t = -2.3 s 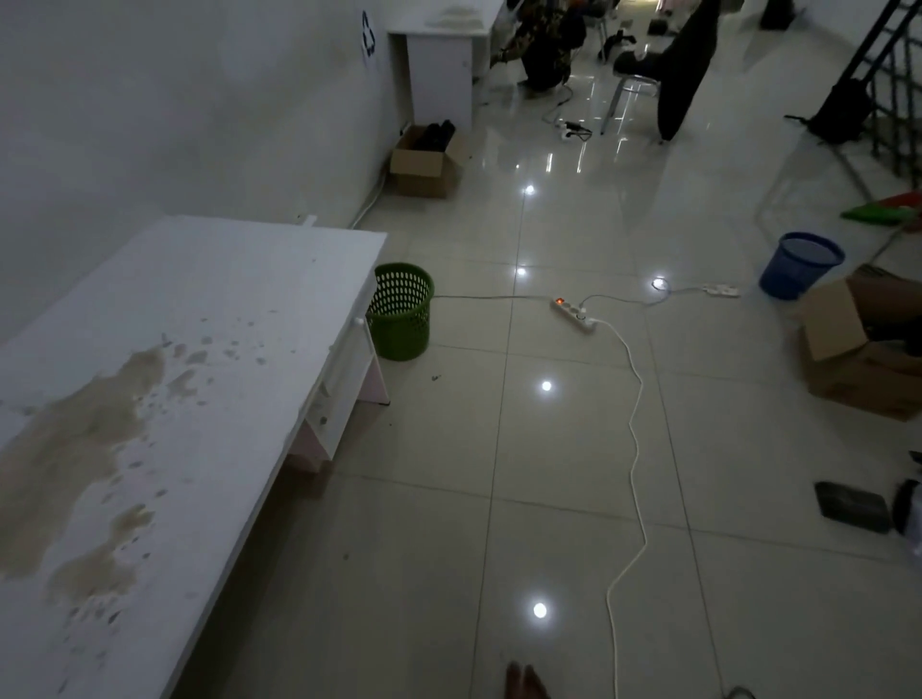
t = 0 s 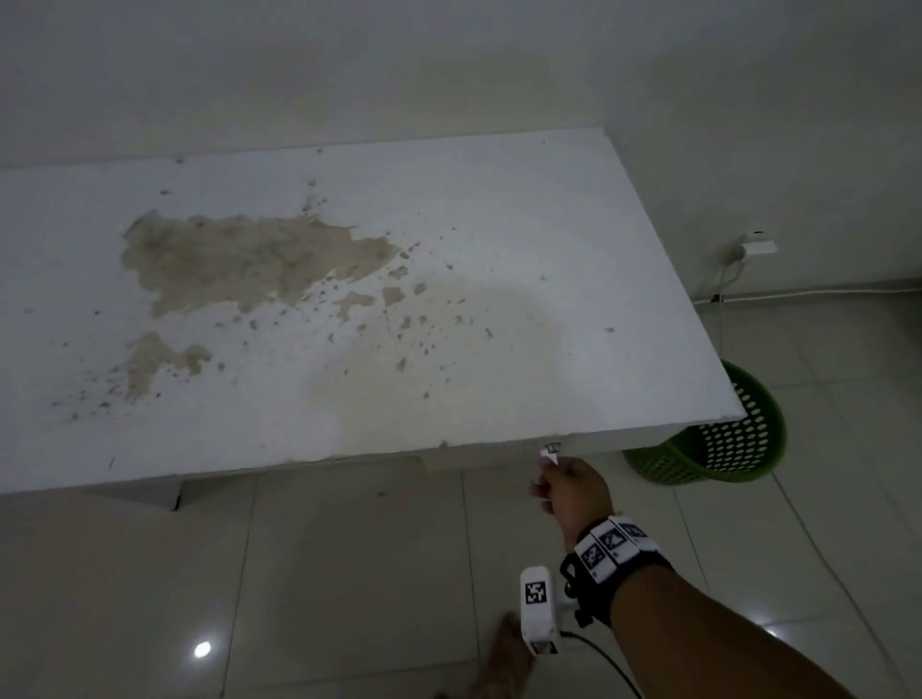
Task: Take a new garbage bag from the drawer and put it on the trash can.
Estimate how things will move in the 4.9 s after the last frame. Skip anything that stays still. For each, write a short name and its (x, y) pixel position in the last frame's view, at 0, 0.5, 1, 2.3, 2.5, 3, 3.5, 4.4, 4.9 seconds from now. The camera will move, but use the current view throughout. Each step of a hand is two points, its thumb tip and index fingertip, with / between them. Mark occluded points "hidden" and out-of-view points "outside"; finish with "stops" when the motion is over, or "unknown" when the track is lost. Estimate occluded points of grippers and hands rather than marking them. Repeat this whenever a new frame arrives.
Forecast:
new black garbage bag: hidden (567, 484) (572, 485) (461, 603) (478, 592) (597, 593) (845, 619) outside outside
white desk drawer: hidden (564, 497) (554, 507) (513, 445) (499, 445) stops

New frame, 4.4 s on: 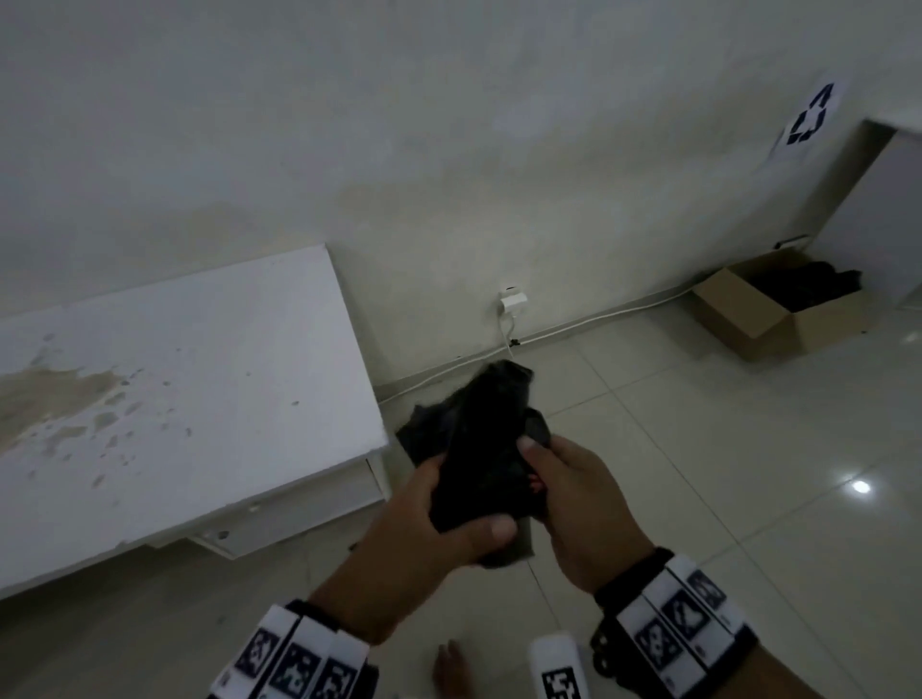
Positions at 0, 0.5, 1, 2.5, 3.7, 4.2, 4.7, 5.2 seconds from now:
new black garbage bag: (478, 458) (493, 373) (502, 302) (546, 362) (490, 455) (485, 428) (498, 453) (498, 450)
left hand: (514, 510)/(483, 453) (486, 345)/(499, 337) (442, 257)/(448, 249) (478, 378)/(466, 370) (441, 428)/(440, 426) (445, 405)/(426, 397) (454, 434)/(455, 451) (459, 472)/(461, 474)
right hand: (526, 441)/(501, 446) (505, 329)/(504, 321) (570, 255)/(557, 246) (580, 353)/(577, 348) (498, 410)/(497, 404) (510, 383)/(520, 374) (522, 408)/(542, 424) (539, 443)/(543, 445)

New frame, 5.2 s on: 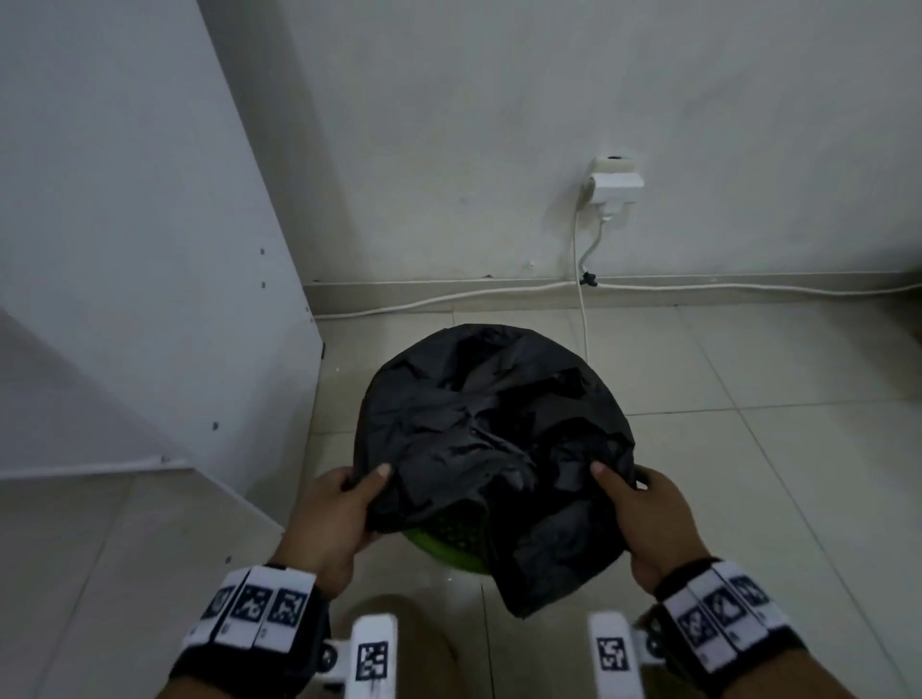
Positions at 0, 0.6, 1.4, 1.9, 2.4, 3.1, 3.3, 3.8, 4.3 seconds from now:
new black garbage bag: (493, 447) (488, 443) (489, 450) (476, 444) (459, 424) (454, 408) stops
left hand: (385, 466)/(393, 472) (359, 468)/(366, 463) (367, 459)/(383, 460) (403, 478)/(365, 436) (414, 473)/(388, 443) (396, 457)/(390, 435) (398, 461)/(397, 431) (408, 489)/(385, 474) (404, 496)/(411, 486)
right hand: (593, 461)/(599, 467) (637, 517)/(594, 480) (616, 439)/(603, 458) (591, 429)/(581, 477) (558, 426)/(551, 485) (505, 469)/(512, 444) (512, 467)/(516, 442) (489, 496)/(518, 484) (485, 491)/(493, 492)

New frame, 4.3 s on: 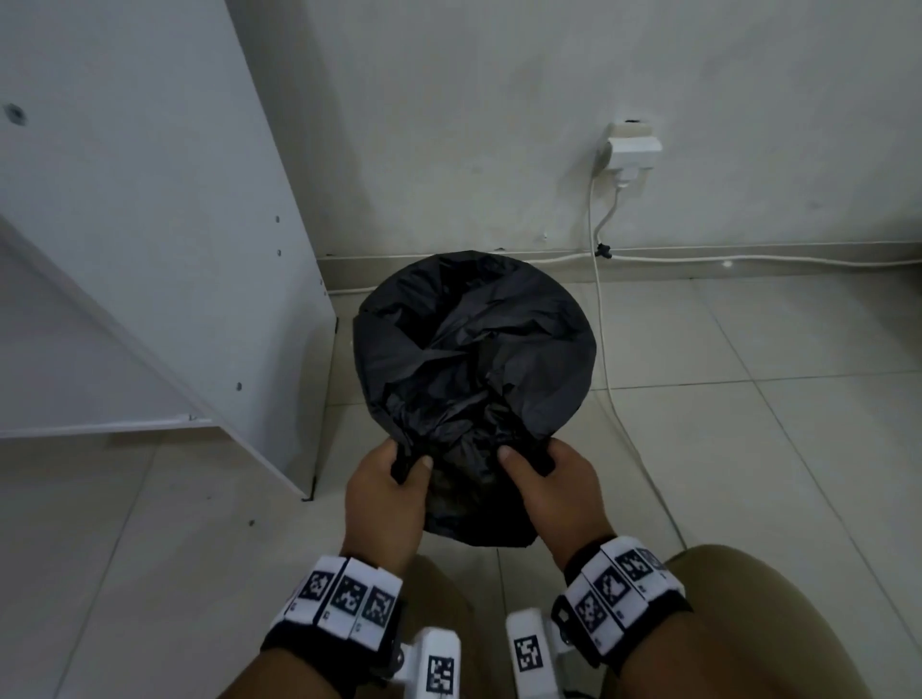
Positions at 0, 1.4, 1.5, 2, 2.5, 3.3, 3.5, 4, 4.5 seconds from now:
new black garbage bag: (473, 372) (472, 330) (473, 329) (471, 331) (472, 332) (466, 339) stops
left hand: (423, 454)/(430, 445) (466, 450)/(484, 424) (460, 460)/(481, 421) (466, 424)/(471, 423) (454, 424)/(449, 418) (459, 445)/(466, 441) (462, 447)/(473, 437) (457, 436)/(461, 440) (456, 443)/(467, 444)
right hand: (503, 449)/(511, 450) (463, 433)/(464, 437) (465, 439)/(465, 434) (489, 431)/(477, 429) (502, 424)/(503, 438) (473, 427)/(465, 443) (464, 427)/(457, 444) (482, 440)/(473, 438) (482, 439)/(472, 441)

